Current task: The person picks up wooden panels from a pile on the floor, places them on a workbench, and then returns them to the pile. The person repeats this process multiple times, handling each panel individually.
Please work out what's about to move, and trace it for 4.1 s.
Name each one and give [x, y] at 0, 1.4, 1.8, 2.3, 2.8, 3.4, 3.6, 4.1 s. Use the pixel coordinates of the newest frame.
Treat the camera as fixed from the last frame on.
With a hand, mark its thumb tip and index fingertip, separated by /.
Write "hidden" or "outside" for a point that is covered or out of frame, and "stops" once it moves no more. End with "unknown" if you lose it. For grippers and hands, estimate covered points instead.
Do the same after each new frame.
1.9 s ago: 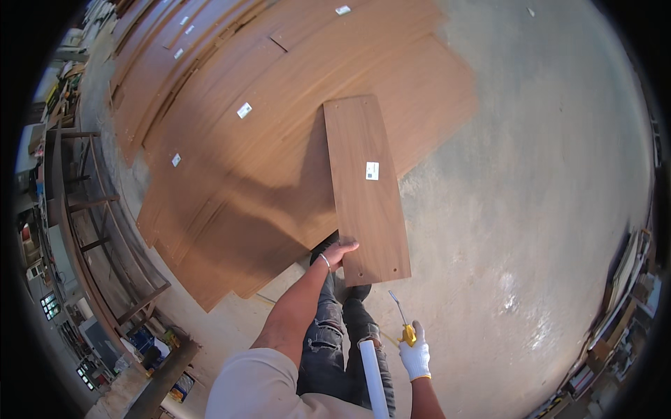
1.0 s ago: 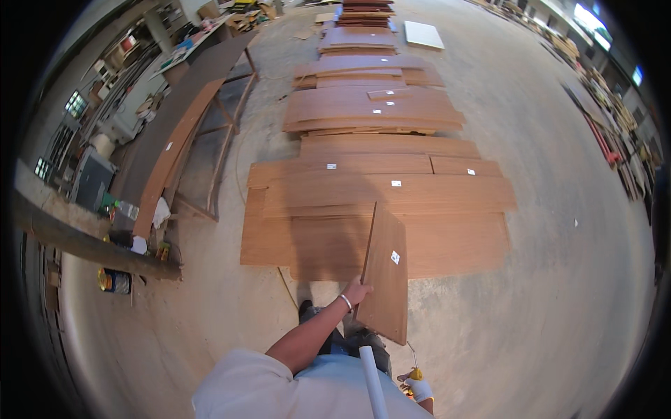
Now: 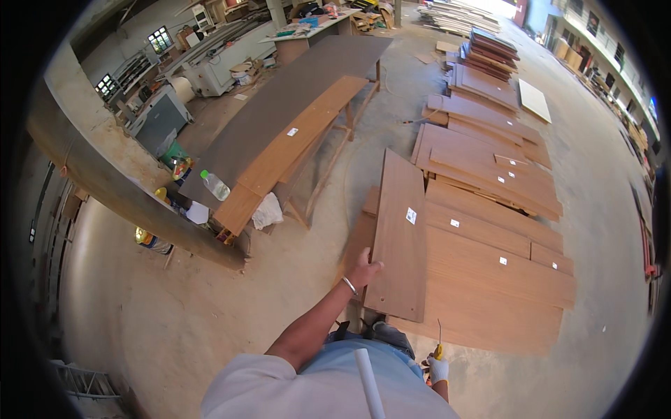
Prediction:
short brown wooden panel with label: [399, 236] [298, 141] [297, 137] [304, 129] [304, 129] hidden hidden hidden
yellow air blow gun with hose: [438, 350] [342, 320] [336, 326] [372, 338] [377, 336] [348, 315] [340, 318] [371, 322]
long brown wooden panel with label: [493, 262] [493, 262] [493, 262] [493, 262] [493, 262] [493, 262] [491, 265] [490, 307]
left hand: [381, 263]/[381, 252] [266, 167]/[258, 167] [267, 165]/[261, 158] [291, 199]/[288, 194] [325, 234]/[327, 233] [372, 239]/[364, 240] [385, 236]/[376, 237] [363, 292]/[358, 291]
right hand: [429, 359]/[430, 353] [333, 321]/[337, 325] [329, 328]/[332, 332] [366, 340]/[367, 344] [375, 339]/[378, 342] [343, 314]/[353, 318] [335, 315]/[345, 321] [367, 316]/[366, 322]

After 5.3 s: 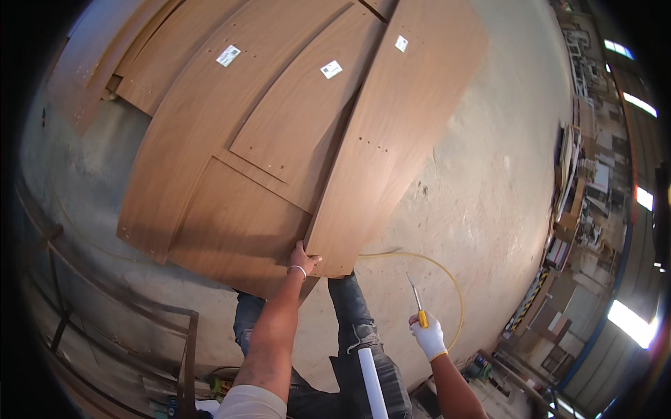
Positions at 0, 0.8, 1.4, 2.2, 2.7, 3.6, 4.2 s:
yellow air blow gun with hose: [423, 317] [384, 316] [377, 309] [383, 311] [406, 308] [390, 311] [388, 254]
long brown wooden panel with label: [407, 63] [376, 105] [391, 102] [419, 96] stops
short brown wooden panel with label: [307, 100] [307, 100] [307, 100] [307, 100] [318, 95] [294, 143] [280, 182]
left hand: [320, 258]/[306, 243] [252, 305]/[237, 287] [241, 284]/[230, 265] [291, 276]/[279, 263] [255, 138]/[233, 117] [250, 226]/[212, 216] [242, 217]/[232, 222]
right hand: [414, 324]/[413, 322] [381, 319]/[382, 316] [372, 315]/[380, 309] [380, 316]/[385, 313] [398, 311]/[396, 304] [385, 318]/[389, 309] [381, 264]/[384, 270]

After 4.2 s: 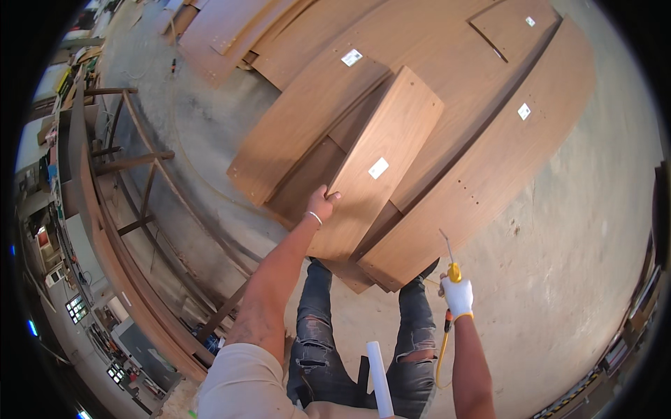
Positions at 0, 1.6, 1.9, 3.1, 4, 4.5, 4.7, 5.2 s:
yellow air blow gun with hose: [454, 272] [347, 331] [320, 347] [513, 360] [630, 222] [603, 152] [600, 138] [582, 127]
short brown wooden panel with label: [375, 168] [107, 289] [122, 296] [121, 303] [121, 303] hidden hidden hidden
left hand: [340, 193]/[330, 194] [133, 298]/[148, 297] [135, 314]/[147, 311] [374, 335]/[370, 321] [501, 232]/[498, 234] [515, 111]/[508, 111] [512, 107]/[502, 106] [486, 37]/[459, 19]
right hand: [443, 279]/[444, 287] [342, 347]/[346, 337] [317, 361]/[327, 347] [505, 370]/[503, 374] [626, 227]/[623, 229] [606, 159]/[603, 162] [601, 141]/[597, 142] [583, 128]/[579, 125]

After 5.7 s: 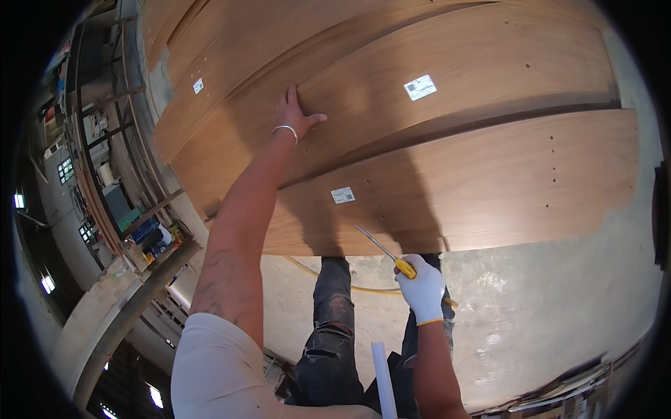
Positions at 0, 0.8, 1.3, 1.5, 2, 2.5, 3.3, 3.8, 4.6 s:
yellow air blow gun with hose: [405, 268] [395, 266] [401, 269] [401, 270] [399, 275] [395, 270] [344, 287] [263, 242] [297, 279]
short brown wooden panel with label: [425, 89] [416, 115] [414, 119] [410, 119] [320, 123] [296, 132] [251, 160] [237, 172] [176, 234]
left hand: [327, 115]/[298, 82] [411, 111]/[389, 73] [391, 125]/[370, 69] [382, 112]/[364, 64] [283, 113]/[262, 90] [275, 151]/[242, 154] [213, 183]/[206, 183] [212, 201]/[221, 198] [184, 269]/[184, 261]
right hand: [400, 272]/[404, 265] [392, 271]/[400, 263] [397, 273]/[405, 267] [396, 275]/[404, 269] [394, 280]/[402, 271] [390, 274]/[393, 266] [339, 291]/[344, 280] [257, 250]/[269, 250] [287, 284]/[303, 289]

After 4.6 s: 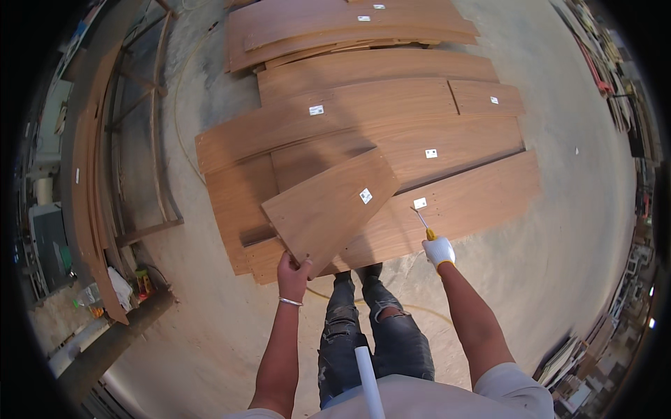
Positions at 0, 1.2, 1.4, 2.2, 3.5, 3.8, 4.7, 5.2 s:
yellow air blow gun with hose: [430, 235] [436, 278] [460, 253] [253, 296] [136, 312] [98, 269] [74, 264] [89, 286]
short brown wooden panel with label: [333, 207] [355, 236] [333, 249] [114, 284] [139, 308] [139, 302] [112, 284] [86, 227]
left hand: [307, 260]/[302, 252] [356, 256]/[353, 254] [332, 284]/[330, 279] [143, 333]/[138, 317] [157, 346]/[155, 331] [151, 329]/[154, 322] [114, 297]/[118, 291] [103, 274]/[103, 266]
right hand: [423, 241]/[427, 247] [434, 291]/[431, 285] [449, 270]/[447, 262] [252, 305]/[254, 301] [139, 322]/[144, 314] [103, 283]/[108, 272] [76, 272]/[80, 265] [90, 297]/[94, 288]

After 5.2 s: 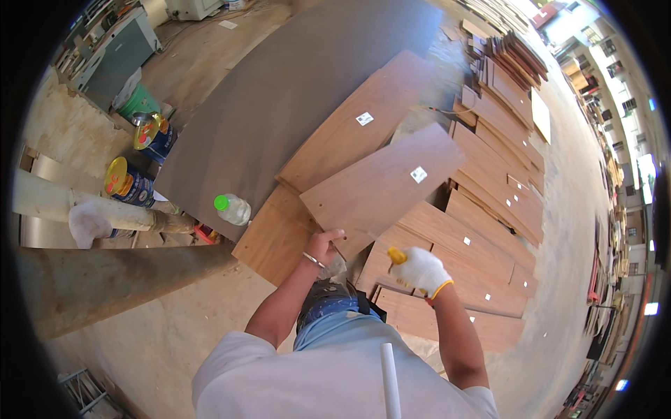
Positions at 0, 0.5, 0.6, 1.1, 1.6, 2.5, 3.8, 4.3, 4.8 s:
yellow air blow gun with hose: [396, 256] [380, 259] [390, 280] [451, 269] [457, 254] [445, 229] [432, 116] [391, 120] [436, 236]
short brown wooden panel with label: [383, 189] [396, 197] [393, 207] [392, 244] [382, 267] [353, 137] [346, 147] [350, 137] [358, 128]
left hand: [341, 233]/[342, 226] [352, 245]/[354, 233] [352, 250]/[352, 236] [334, 281]/[336, 259] [315, 293]/[317, 271] [313, 200]/[313, 190] [306, 235]/[301, 234] [307, 224]/[302, 225] [298, 190]/[295, 201]
right hand: [394, 266]/[399, 262] [386, 273]/[390, 271] [395, 291]/[399, 289] [448, 279]/[447, 283] [451, 265]/[450, 267] [439, 235]/[445, 243] [432, 117]/[436, 128] [398, 132]/[398, 135] [436, 244]/[435, 246]

